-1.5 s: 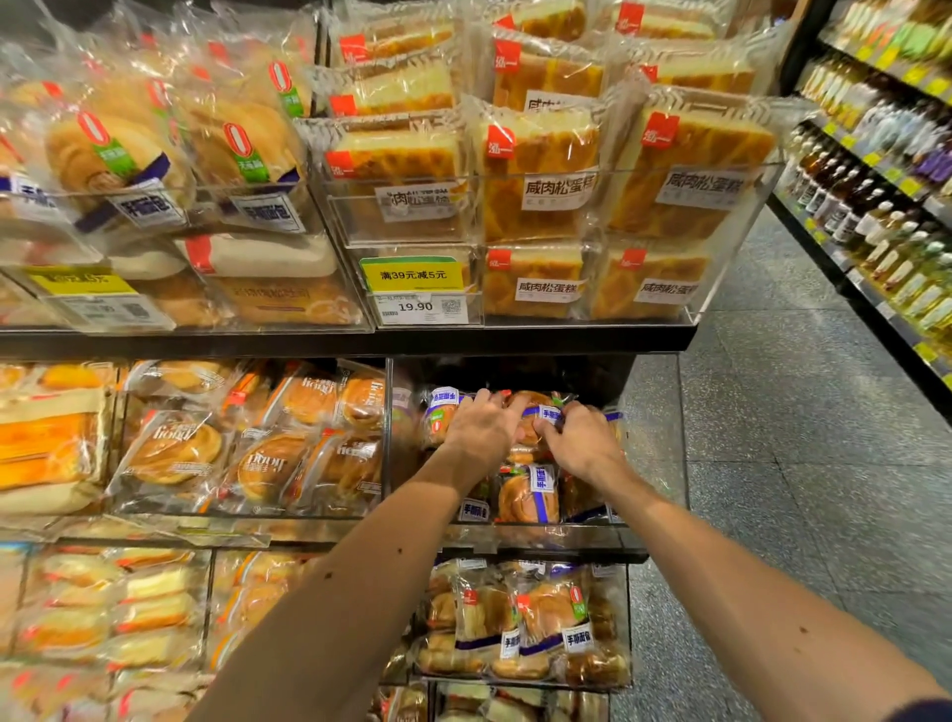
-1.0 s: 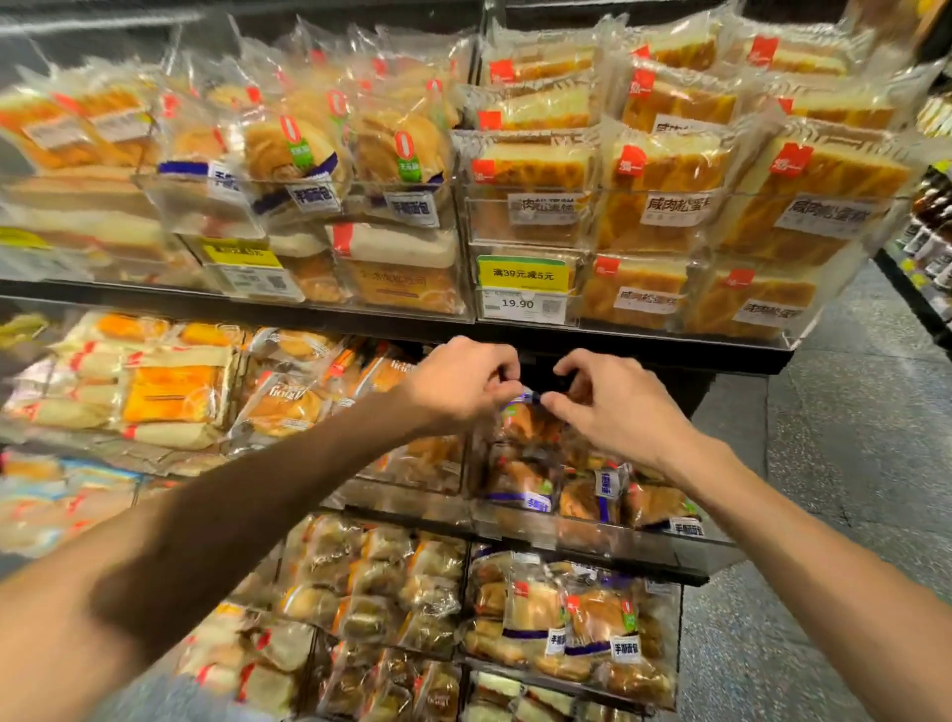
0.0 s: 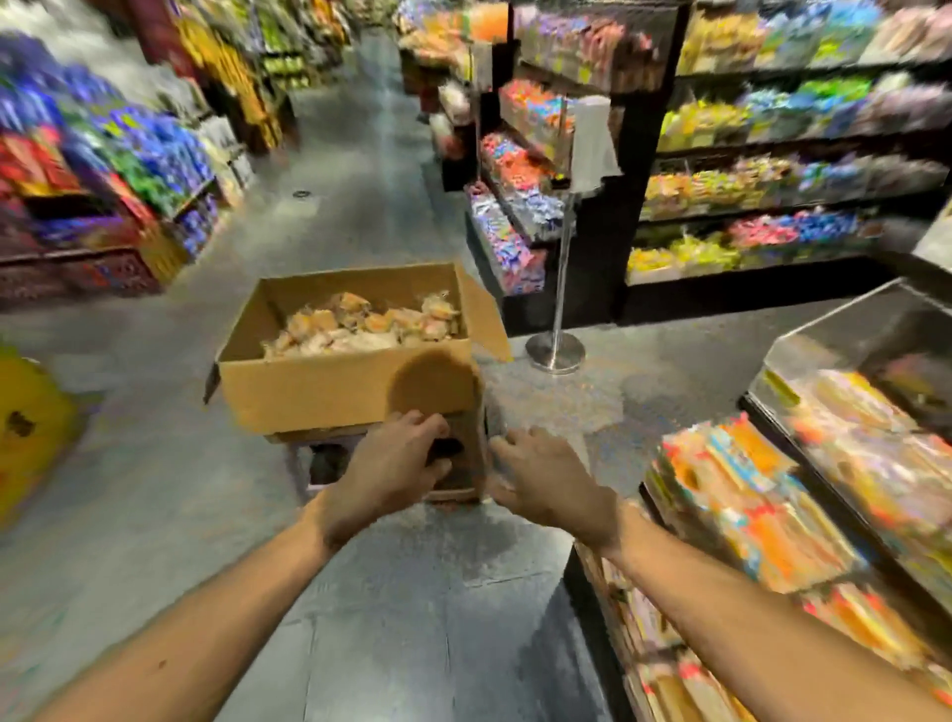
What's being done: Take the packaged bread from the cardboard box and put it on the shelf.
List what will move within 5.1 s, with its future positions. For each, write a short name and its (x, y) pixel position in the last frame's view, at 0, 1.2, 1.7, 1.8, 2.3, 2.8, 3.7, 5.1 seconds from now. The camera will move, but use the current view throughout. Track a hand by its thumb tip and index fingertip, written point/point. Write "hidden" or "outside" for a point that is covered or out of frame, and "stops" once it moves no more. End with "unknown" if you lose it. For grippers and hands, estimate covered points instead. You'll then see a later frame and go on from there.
round pancake pack with orange stripe: hidden hidden hidden hidden hidden (383, 307) (479, 243) outside
round bread pack with blue stripe and green sticker: hidden hidden hidden hidden hidden (415, 316) (520, 260) hidden
left hand: (449, 459)/(448, 433) (406, 328)/(405, 304) (410, 338)/(422, 315) (410, 341)/(422, 315) (402, 333)/(410, 313) (386, 309)/(384, 304) (472, 222)/(501, 254) outside
right hand: (487, 483)/(496, 451) (426, 317)/(423, 296) (432, 342)/(424, 312) (436, 341)/(428, 315) (427, 327)/(425, 318) (421, 307)/(425, 311) (506, 251)/(530, 253) unknown

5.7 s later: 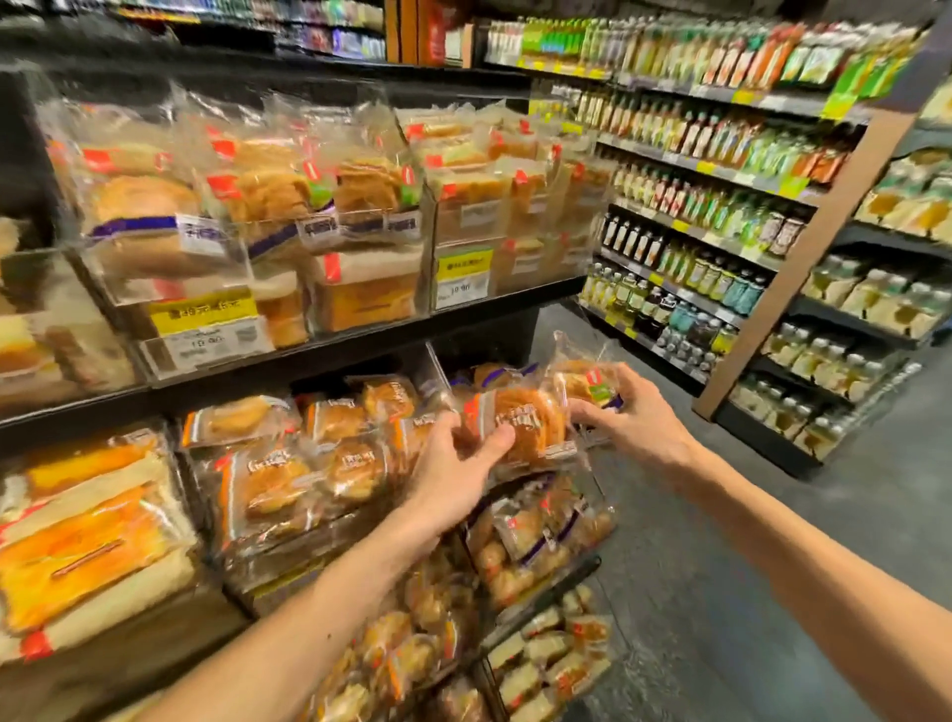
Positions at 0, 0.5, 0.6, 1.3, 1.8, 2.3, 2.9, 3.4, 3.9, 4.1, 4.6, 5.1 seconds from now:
round pancake pack with orange stripe: (519, 423) (547, 365) (523, 367) (347, 398) (401, 383) (473, 386) (488, 381) (521, 383) (528, 375) (525, 378) (524, 378) (518, 389)
round bread pack with blue stripe and green sticker: (586, 390) (582, 349) (564, 350) (508, 371) (517, 367) (546, 356) (580, 344) (535, 350) (532, 354) (535, 360) stops
left hand: (508, 425)/(482, 429) (561, 363)/(523, 349) (560, 386)/(489, 357) (339, 431)/(333, 387) (411, 375)/(403, 368) (470, 352)/(463, 371) (483, 358)/(477, 364) (529, 355)/(491, 375) (533, 349)/(507, 370) (522, 358)/(513, 387) (525, 360)/(518, 381) (502, 370)/(468, 391)
right hand: (560, 407)/(574, 379) (578, 352)/(573, 338) (563, 352)/(551, 339) (510, 372)/(502, 351) (525, 363)/(509, 338) (558, 338)/(533, 345) (579, 339)/(591, 322) (538, 353)/(541, 320) (540, 363)/(530, 341) (540, 356)/(538, 332) (536, 386)/(541, 365) (555, 401)/(518, 356)

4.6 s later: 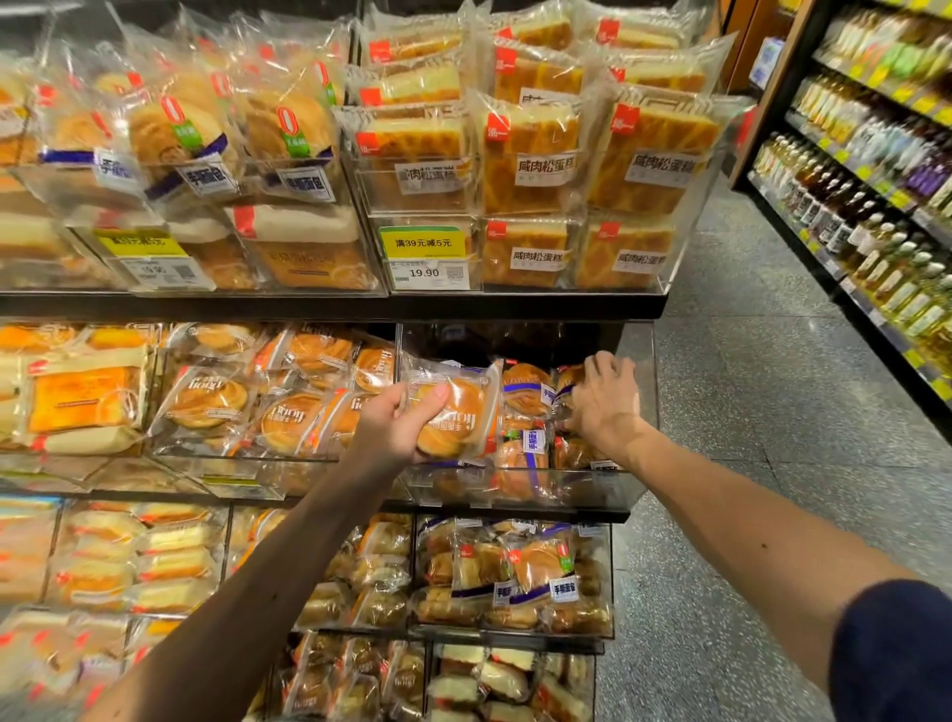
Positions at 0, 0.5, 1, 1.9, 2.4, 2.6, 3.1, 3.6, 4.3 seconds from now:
round pancake pack with orange stripe: (449, 412) (408, 425) (339, 379) (306, 342) (301, 341) (302, 341) (207, 337) hidden hidden
left hand: (450, 392)/(453, 411) (389, 395)/(387, 398) (248, 372)/(269, 350) (277, 379)/(271, 338) (260, 371)/(254, 340) (257, 365)/(252, 343) (147, 319)/(157, 314) outside outside
right hand: (571, 420)/(600, 396) (395, 468)/(435, 384) (324, 405)/(374, 356) (284, 349)/(350, 329) (298, 343)/(329, 330) (295, 333)/(336, 327) (188, 341)/(217, 326) outside outside

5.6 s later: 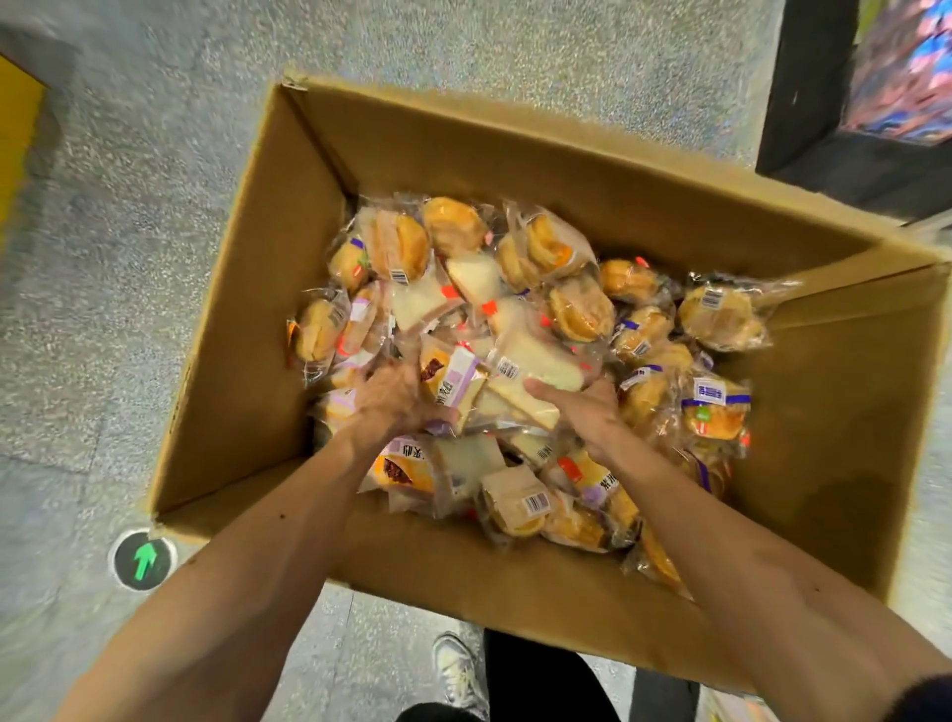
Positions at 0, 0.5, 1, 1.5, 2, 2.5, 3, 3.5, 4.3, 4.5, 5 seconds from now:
toast pack with purple label: (451, 380) (464, 394) (422, 374) (351, 388) hidden hidden hidden hidden hidden hidden hidden
white toast pack with barcode and purple label: (533, 372) (548, 384) (588, 404) (656, 435) outside hidden hidden hidden outside outside outside
white toast pack with red tag: hidden hidden (486, 390) (496, 389) outside hidden hidden hidden outside outside hidden
left hand: (463, 411)/(415, 339) (459, 430)/(430, 369) (425, 402)/(405, 378) (419, 400)/(451, 388) outside unknown
right hand: (520, 379)/(552, 381) (535, 402)/(562, 380) (586, 424)/(576, 400) (654, 470)/(638, 407) outside unknown

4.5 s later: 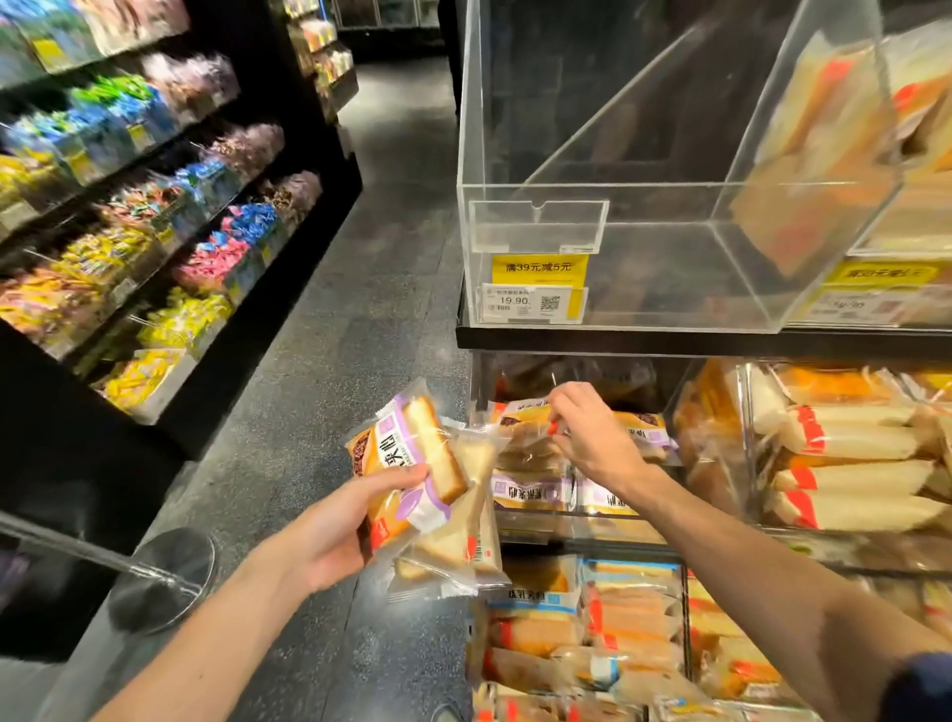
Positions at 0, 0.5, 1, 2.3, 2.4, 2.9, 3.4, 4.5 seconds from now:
toast pack with purple label: (406, 467) (440, 459) (506, 437) (496, 447) (499, 446) (533, 432) (541, 439) hidden
white toast pack with barcode and purple label: (528, 418) (515, 410) hidden (553, 404) (553, 404) hidden hidden hidden
white toast pack with red tag: (458, 514) (490, 505) (564, 474) (615, 421) stops
toast pack with blue label: (473, 554) (507, 542) (578, 526) (544, 486) (547, 482) (598, 468) (662, 459) (596, 436)
left hand: (437, 482)/(442, 476) (469, 475)/(474, 471) (529, 451)/(541, 454) (523, 459)/(530, 460) (527, 455)/(534, 455) (566, 444)/(570, 436) (526, 469)/(533, 419) (592, 435)/(595, 406)
right hand: (556, 431)/(551, 417) (532, 444)/(522, 416) (596, 439)/(569, 449) (630, 440)/(594, 413) (627, 439)/(596, 415) (652, 396)/(573, 428) (679, 453)/(672, 433) (625, 478)/(676, 399)

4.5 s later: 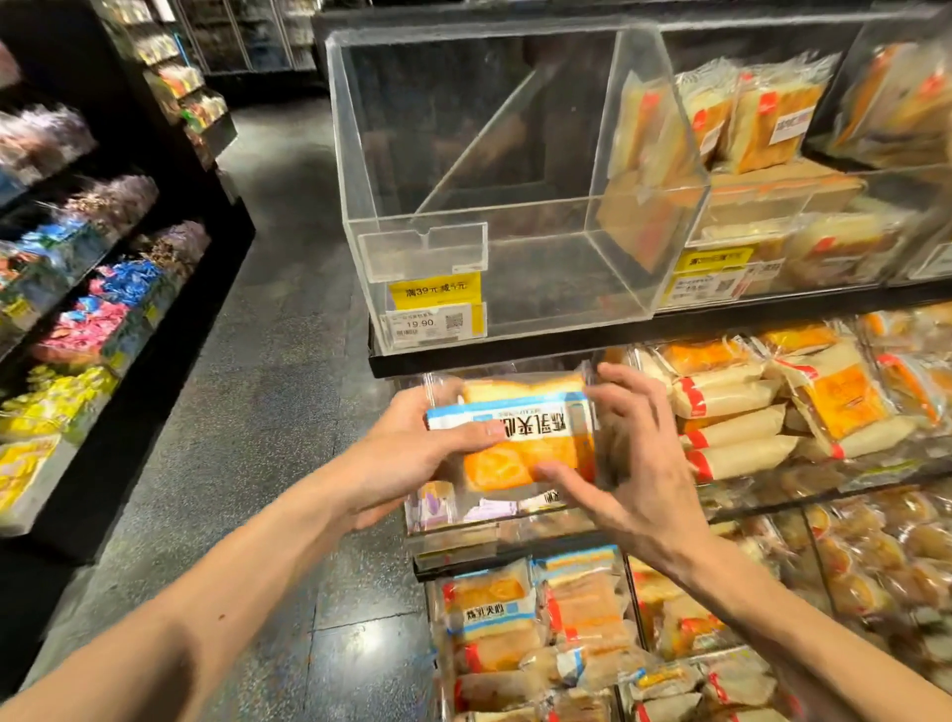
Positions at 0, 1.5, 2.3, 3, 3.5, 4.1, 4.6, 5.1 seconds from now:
toast pack with blue label: (513, 436) (448, 259) (460, 295) hidden hidden hidden hidden hidden
left hand: (507, 435)/(507, 408) (424, 237)/(426, 225) outside unknown
right hand: (542, 468)/(573, 388) (481, 238)/(470, 236) outside/(26, 714) outside outside outside outside outside

